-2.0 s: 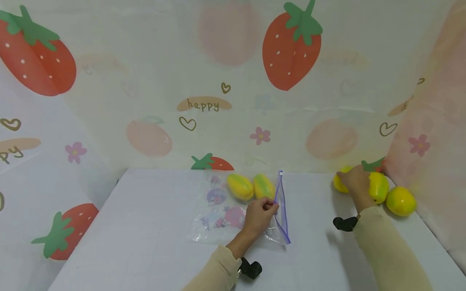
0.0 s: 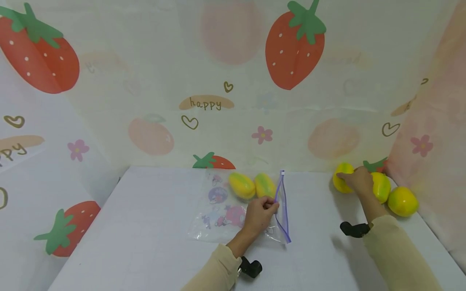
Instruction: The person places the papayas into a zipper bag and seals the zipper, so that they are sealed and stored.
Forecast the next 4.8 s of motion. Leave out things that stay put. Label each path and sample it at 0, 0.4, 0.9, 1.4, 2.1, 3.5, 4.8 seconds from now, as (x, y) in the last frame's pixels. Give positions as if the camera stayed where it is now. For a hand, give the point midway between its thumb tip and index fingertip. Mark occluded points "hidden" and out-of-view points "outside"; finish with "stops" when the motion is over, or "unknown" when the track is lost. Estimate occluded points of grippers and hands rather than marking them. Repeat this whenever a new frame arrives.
yellow-green papaya: (344, 178) (344, 177) (343, 178) (340, 178) (332, 180) (301, 195) (282, 196)
yellow-green papaya: (242, 186) (242, 186) (242, 186) (242, 186) (242, 186) (242, 186) (233, 187)
right hand: (336, 172) (338, 170) (338, 172) (335, 172) (326, 173) (294, 188) (277, 187)

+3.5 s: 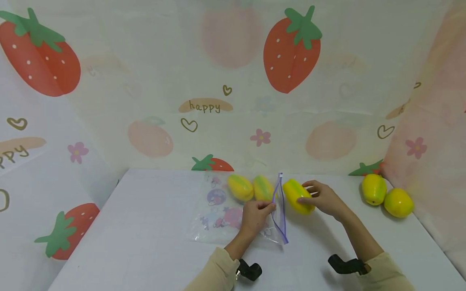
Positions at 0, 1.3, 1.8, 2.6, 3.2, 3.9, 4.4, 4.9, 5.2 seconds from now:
yellow-green papaya: (299, 196) (280, 197) (272, 189) (264, 187) stops
yellow-green papaya: (240, 188) (232, 188) (226, 187) (218, 187) stops
yellow-green papaya: (264, 189) (255, 190) (250, 188) (242, 188) stops
right hand: (292, 190) (275, 188) (273, 189) (270, 188) (270, 191) (279, 187) (286, 183) (304, 175) (315, 170)

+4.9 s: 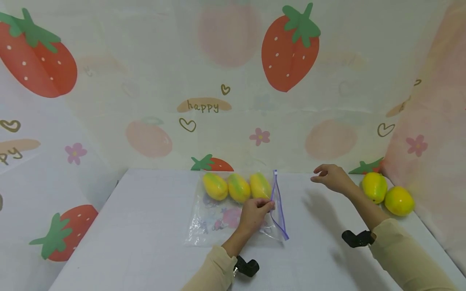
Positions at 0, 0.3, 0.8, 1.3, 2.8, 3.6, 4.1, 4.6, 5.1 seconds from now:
yellow-green papaya: (374, 188) (374, 188) (374, 188) (374, 188) (373, 188) (369, 186) (365, 185) (352, 187) (348, 189)
right hand: (304, 174) (314, 169) (337, 162) (353, 165) (364, 180) (359, 182) (355, 183) (345, 183) (341, 183)

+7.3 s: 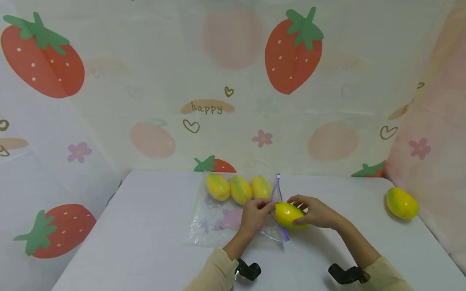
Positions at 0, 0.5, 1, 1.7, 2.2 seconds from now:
yellow-green papaya: (290, 216) (284, 215) (281, 215) (276, 215) (270, 214)
right hand: (283, 208) (276, 208) (280, 208) (278, 208) (270, 207)

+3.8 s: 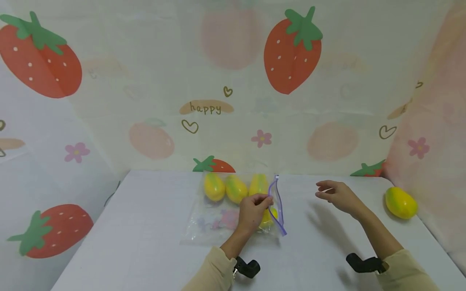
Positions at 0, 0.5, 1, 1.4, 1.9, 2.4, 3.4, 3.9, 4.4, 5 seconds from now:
yellow-green papaya: (401, 203) (401, 203) (401, 203) (401, 203) (401, 203) (401, 203) (397, 204) (396, 203) (397, 204) (375, 199)
right hand: (307, 186) (314, 184) (327, 178) (338, 175) (351, 176) (371, 178) (393, 193) (386, 195) (387, 196) (367, 192)

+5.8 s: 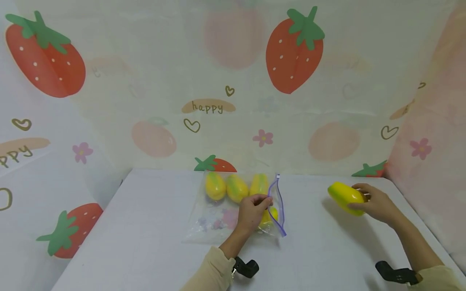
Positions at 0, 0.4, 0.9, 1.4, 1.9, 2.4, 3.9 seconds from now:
yellow-green papaya: (268, 217) (268, 217) (268, 217) (268, 217) (248, 215) (234, 213) (226, 212)
yellow-green papaya: (347, 199) (335, 199) (318, 203) (300, 212) (289, 214) (280, 214) (266, 220)
right hand: (339, 193) (327, 194) (311, 198) (295, 206) (284, 207) (274, 208) (271, 209)

